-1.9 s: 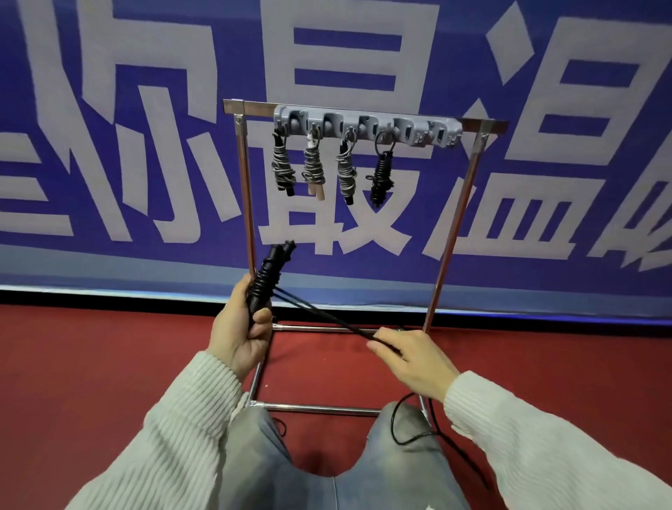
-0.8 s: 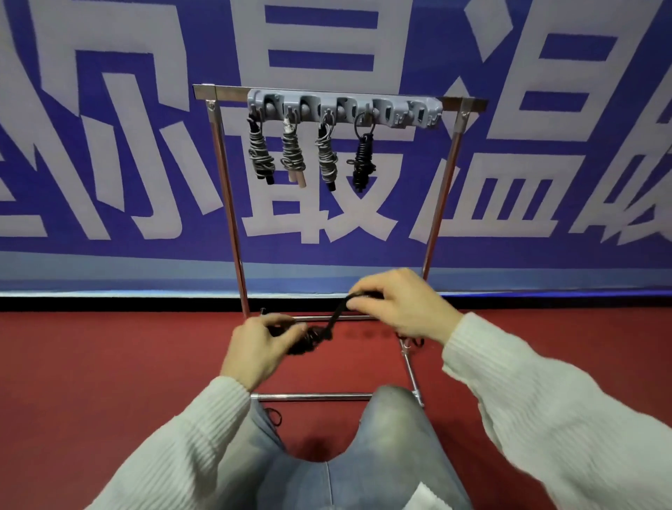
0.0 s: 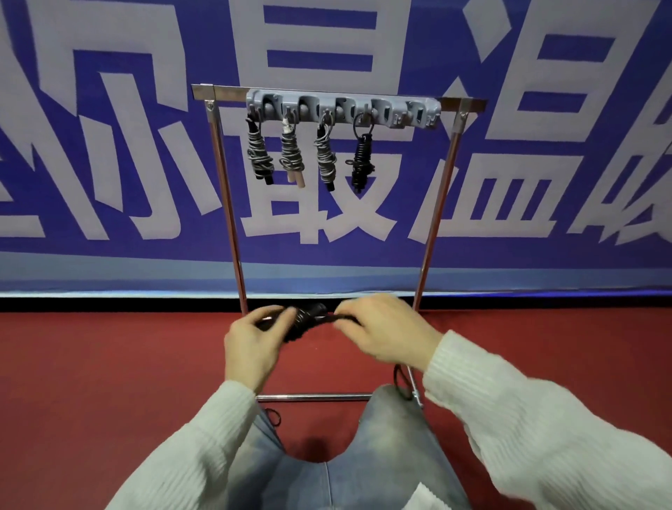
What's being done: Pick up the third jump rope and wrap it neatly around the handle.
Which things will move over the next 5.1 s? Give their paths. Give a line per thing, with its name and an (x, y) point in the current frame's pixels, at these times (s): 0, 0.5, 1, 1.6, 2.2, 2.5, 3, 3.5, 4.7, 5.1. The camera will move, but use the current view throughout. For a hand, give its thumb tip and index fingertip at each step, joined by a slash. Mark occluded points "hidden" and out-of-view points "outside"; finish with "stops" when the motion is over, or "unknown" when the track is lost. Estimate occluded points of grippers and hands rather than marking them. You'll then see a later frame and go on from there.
black jump rope with black handles: (296, 322) (283, 308) (307, 329) (257, 318) (306, 319) (316, 333) (273, 294) (339, 339) (323, 344) (302, 343)
left hand: (290, 308)/(285, 310) (266, 295)/(307, 308) (298, 310)/(311, 339) (243, 290)/(286, 312) (325, 296)/(331, 323) (336, 303)/(351, 346) (286, 278)/(286, 281) (352, 350)/(354, 347) (335, 351)/(344, 367) (310, 330)/(334, 327)
right hand: (334, 320)/(340, 328) (317, 331)/(335, 355) (335, 316)/(328, 322) (367, 316)/(351, 319) (370, 302)/(368, 265) (334, 343)/(307, 328) (340, 297)/(339, 311) (344, 311)/(342, 314) (337, 333)/(333, 332) (321, 330)/(313, 332)

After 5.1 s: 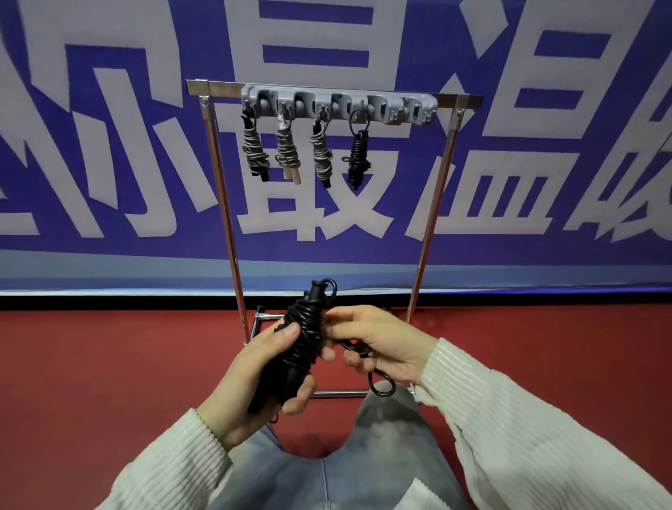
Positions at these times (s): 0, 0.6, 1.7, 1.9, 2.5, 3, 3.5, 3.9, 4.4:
black jump rope with black handles: (297, 340) (264, 310) (261, 309) (257, 319) (298, 325) (335, 339) (331, 329) (324, 354) (323, 355)
left hand: (305, 327)/(329, 324) (265, 288)/(296, 292) (262, 289)/(290, 293) (260, 295)/(281, 300) (311, 331)/(296, 318) (350, 345)/(338, 346) (346, 324)/(335, 300) (329, 333)/(333, 321) (319, 342)/(317, 320)
right hand: (316, 327)/(308, 329) (323, 311)/(315, 314) (389, 255)/(406, 280) (367, 274)/(392, 296) (338, 340)/(366, 340) (339, 332)/(344, 346) (356, 317)/(359, 316) (357, 326)/(350, 329) (339, 345)/(336, 334)

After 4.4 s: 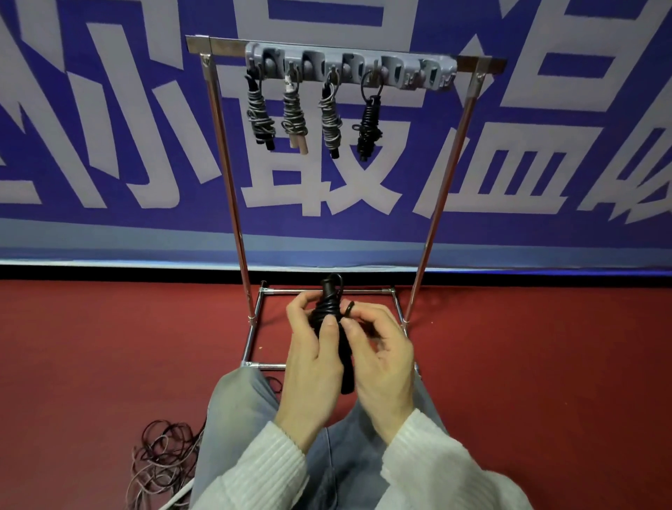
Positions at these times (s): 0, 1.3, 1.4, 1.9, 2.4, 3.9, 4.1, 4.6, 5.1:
black jump rope with black handles: (332, 328) (316, 359) (316, 359) (312, 362) (311, 365) (318, 375) (324, 366) (322, 349) (329, 370)
left hand: (327, 315)/(325, 292) (316, 321)/(323, 304) (316, 322)/(324, 304) (329, 337)/(329, 318) (326, 343)/(328, 323) (325, 318)/(331, 302) (328, 306)/(334, 309) (332, 296)/(350, 300) (343, 326)/(345, 334)
right hand: (348, 318)/(345, 307) (330, 327)/(324, 317) (329, 325)/(322, 316) (335, 333)/(344, 321) (329, 333)/(330, 339) (348, 313)/(336, 296) (335, 309)/(327, 299) (343, 288)/(340, 293) (347, 266)/(346, 272)

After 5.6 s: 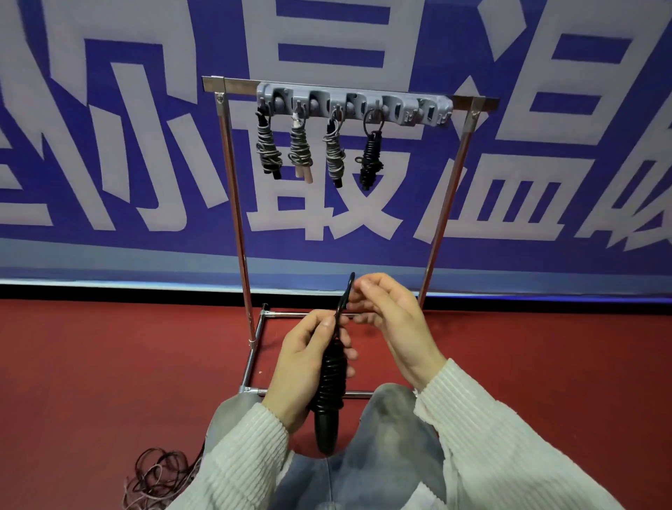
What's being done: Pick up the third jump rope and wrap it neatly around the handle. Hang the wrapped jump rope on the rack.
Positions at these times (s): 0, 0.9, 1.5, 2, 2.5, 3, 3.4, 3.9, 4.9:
black jump rope with black handles: (331, 376) (353, 316) (381, 253) (407, 191) (405, 172) (397, 179) (397, 179) (397, 179) hidden
left hand: (336, 317)/(346, 323) (347, 267)/(349, 260) (382, 178)/(385, 183) (406, 120)/(407, 126) (405, 108)/(407, 106) (382, 138)/(389, 135) (365, 155)/(372, 159) (321, 216)/(325, 222) (194, 391)/(198, 390)
right hand: (362, 281)/(350, 290) (360, 252)/(355, 249) (395, 182)/(389, 180) (426, 129)/(423, 123) (425, 118)/(424, 113) (424, 145)/(423, 141) (407, 167)/(405, 164) (343, 222)/(340, 227) (229, 368)/(228, 367)

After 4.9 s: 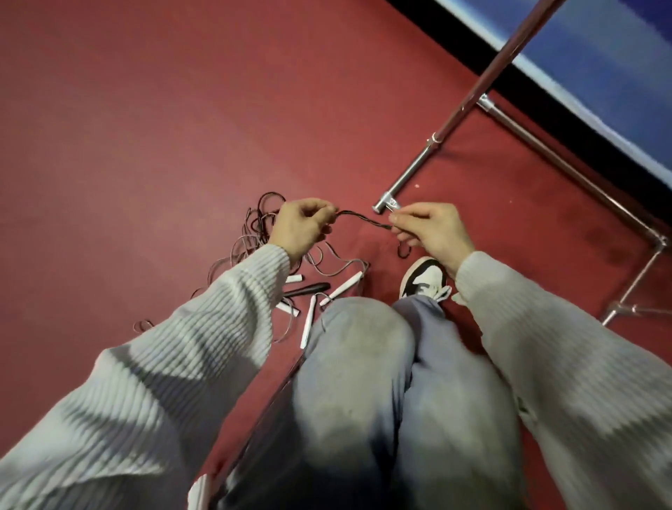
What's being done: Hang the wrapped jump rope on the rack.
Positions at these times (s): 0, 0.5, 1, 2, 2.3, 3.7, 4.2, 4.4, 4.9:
gray jump rope with white handles: (323, 282) (323, 282) (326, 267) (377, 254) (403, 252) (357, 211) (384, 73) (238, 255) hidden
left hand: (331, 213)/(336, 218) (315, 296)/(309, 304) (307, 283)/(299, 287) (415, 280)/(409, 281) (370, 252)/(392, 243) (180, 183)/(215, 167) (153, 53)/(164, 132) unknown
right hand: (391, 219)/(390, 218) (374, 266)/(373, 266) (379, 273)/(378, 275) (391, 226)/(381, 231) (403, 231)/(388, 231) (350, 134)/(317, 123) unknown

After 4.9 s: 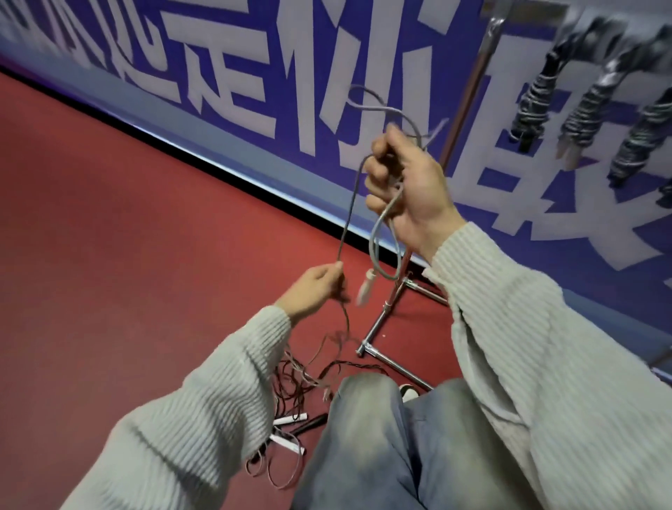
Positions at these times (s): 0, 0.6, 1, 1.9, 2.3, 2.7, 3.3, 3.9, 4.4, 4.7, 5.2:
gray jump rope with white handles: (373, 210) (358, 252) (352, 201) (379, 278) (349, 280) (363, 244) (386, 249) (395, 233) (398, 256) (398, 269) (421, 271)
left hand: (343, 266)/(343, 288) (349, 153)/(349, 169) (310, 197)/(304, 146) (317, 209)/(328, 221) (349, 121)/(359, 123) (409, 74)/(427, 76) (318, 312)/(333, 306) (385, 332)/(363, 301) (357, 299)/(363, 310) (372, 269)/(374, 277) (438, 238)/(435, 251)
right hand: (387, 132)/(379, 155) (337, 263)/(340, 234) (364, 150)/(358, 166) (446, 232)/(438, 253) (405, 288)/(411, 295) (358, 276)/(356, 269) (406, 158)/(403, 184) (442, 57)/(436, 81) (442, 142)/(423, 162) (431, 189)/(419, 225) (443, 217)/(447, 229)

